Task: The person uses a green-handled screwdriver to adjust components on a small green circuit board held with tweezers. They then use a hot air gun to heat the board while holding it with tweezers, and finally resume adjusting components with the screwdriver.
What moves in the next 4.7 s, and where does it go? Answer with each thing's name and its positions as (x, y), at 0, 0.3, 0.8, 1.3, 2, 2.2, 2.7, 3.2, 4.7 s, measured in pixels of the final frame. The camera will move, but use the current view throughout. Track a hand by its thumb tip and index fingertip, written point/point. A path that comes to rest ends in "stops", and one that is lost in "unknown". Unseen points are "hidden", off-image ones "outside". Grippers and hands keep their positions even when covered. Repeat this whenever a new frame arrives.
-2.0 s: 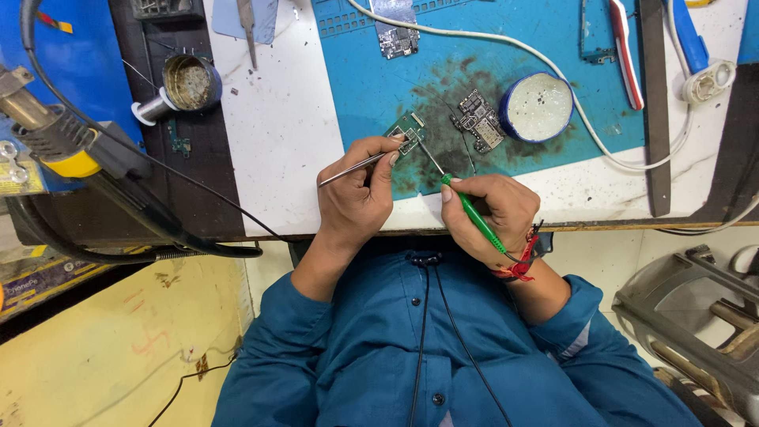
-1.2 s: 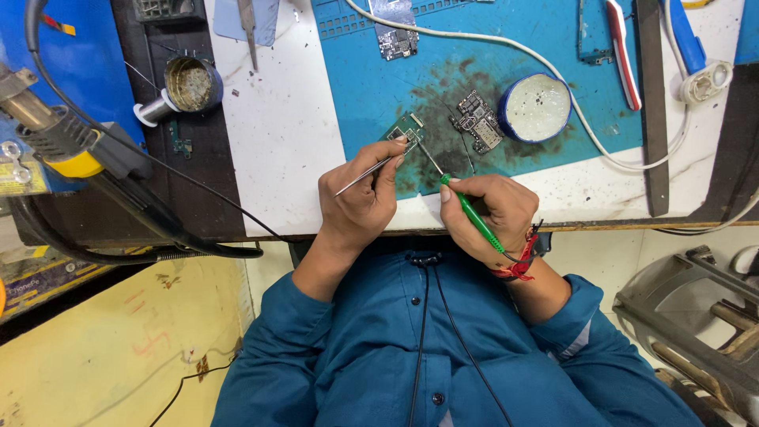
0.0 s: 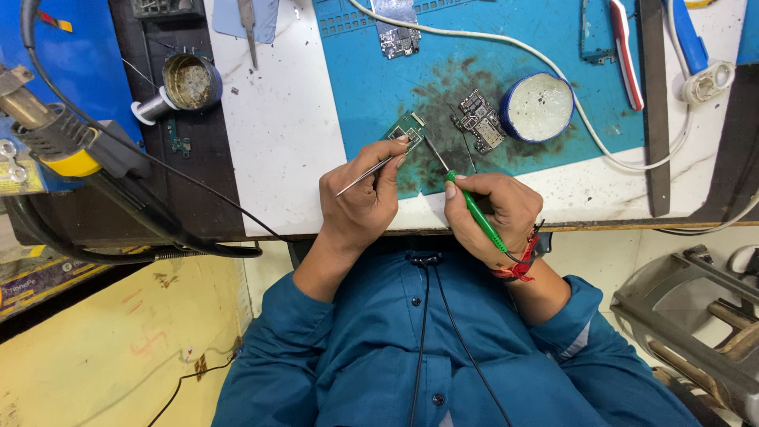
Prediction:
green-handled soldering tool: (466, 198) (466, 200) (468, 201) (474, 207) (469, 204) (469, 200) (468, 200) (465, 201) (697, 176)
metal tweezers: (371, 170) (371, 170) (370, 171) (353, 170) (350, 173) (355, 174) (369, 173) stops
left hand: (401, 154)/(399, 146) (401, 155)/(400, 147) (400, 156)/(399, 148) (392, 156)/(389, 145) (387, 155)/(380, 140) (394, 157)/(390, 148) (403, 158)/(401, 150) stops
right hand: (453, 183)/(463, 180) (452, 186)/(463, 184) (455, 186)/(464, 183) (459, 191)/(470, 183) (452, 192)/(464, 187) (455, 190)/(464, 185) (451, 188)/(461, 185) (449, 189)/(460, 186) (686, 155)/(690, 155)

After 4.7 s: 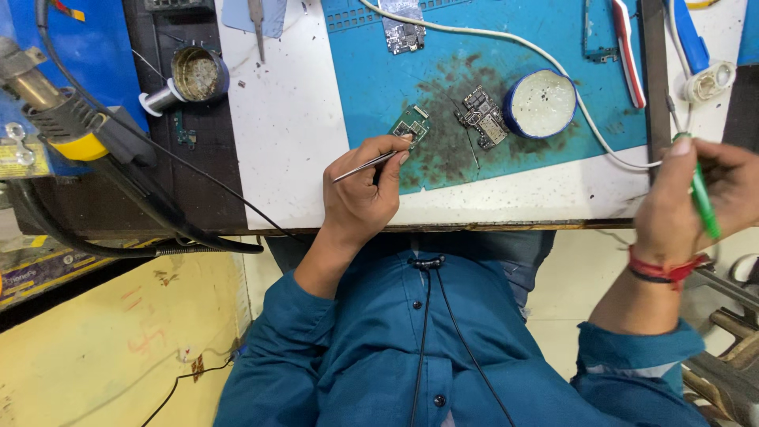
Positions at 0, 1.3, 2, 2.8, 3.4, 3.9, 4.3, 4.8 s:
green-handled soldering tool: (694, 174) (470, 189) stops
right hand: (683, 154)/(687, 154) (454, 180)/(461, 175) stops

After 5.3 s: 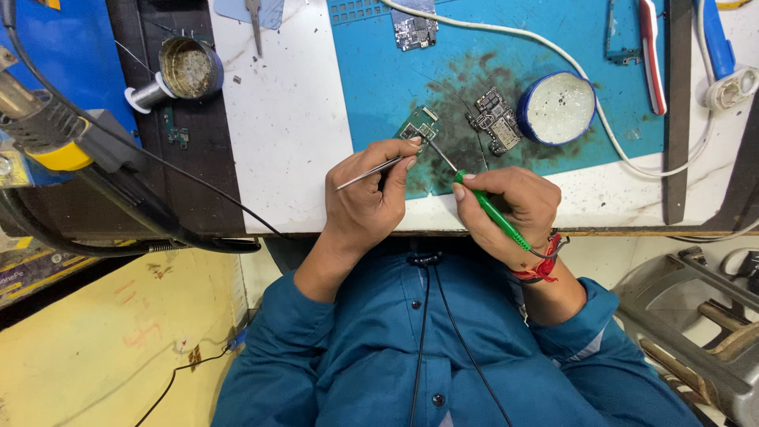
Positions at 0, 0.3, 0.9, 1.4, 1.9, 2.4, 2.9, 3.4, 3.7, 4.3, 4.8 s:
right hand: (462, 184)/(470, 179) (464, 189)/(475, 185) (455, 197)/(467, 192) stops

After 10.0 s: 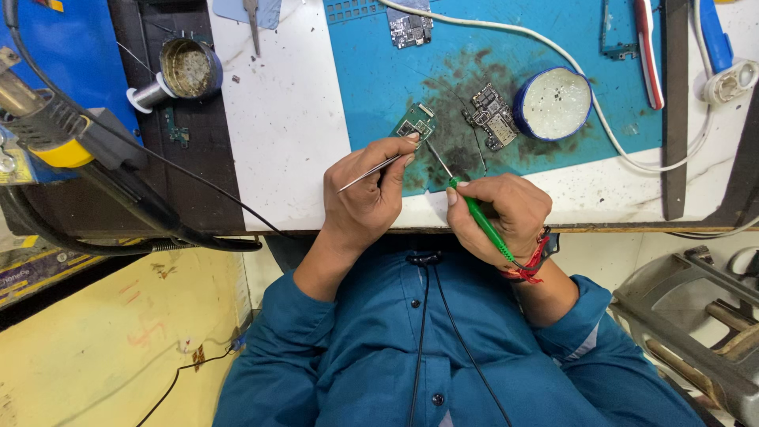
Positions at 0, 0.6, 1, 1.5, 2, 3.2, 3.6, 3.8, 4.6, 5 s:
green-handled soldering tool: (470, 203) (467, 207) (467, 207) (479, 202) (471, 170) (481, 179) (476, 201) (472, 199) (471, 202) (466, 208)
metal tweezers: (375, 168) (371, 164) (370, 164) (350, 168) (372, 199) (344, 160) (360, 158) stops
small green circuit board: (413, 130) (414, 130) (414, 132) (415, 137) (430, 139) (428, 150) (422, 151) stops
left hand: (411, 153)/(409, 146) (408, 153)/(405, 145) (407, 152)/(406, 143) (390, 153)/(383, 140) (406, 189)/(400, 177) (388, 145)/(384, 137) (398, 144)/(394, 136) stops
right hand: (453, 191)/(465, 188) (453, 192)/(465, 190) (452, 194)/(464, 192) (455, 194)/(454, 178) (457, 178)/(454, 140) (462, 185)/(468, 145) (459, 191)/(469, 185) (456, 191)/(465, 183) (454, 193)/(464, 185) (451, 195)/(461, 188)

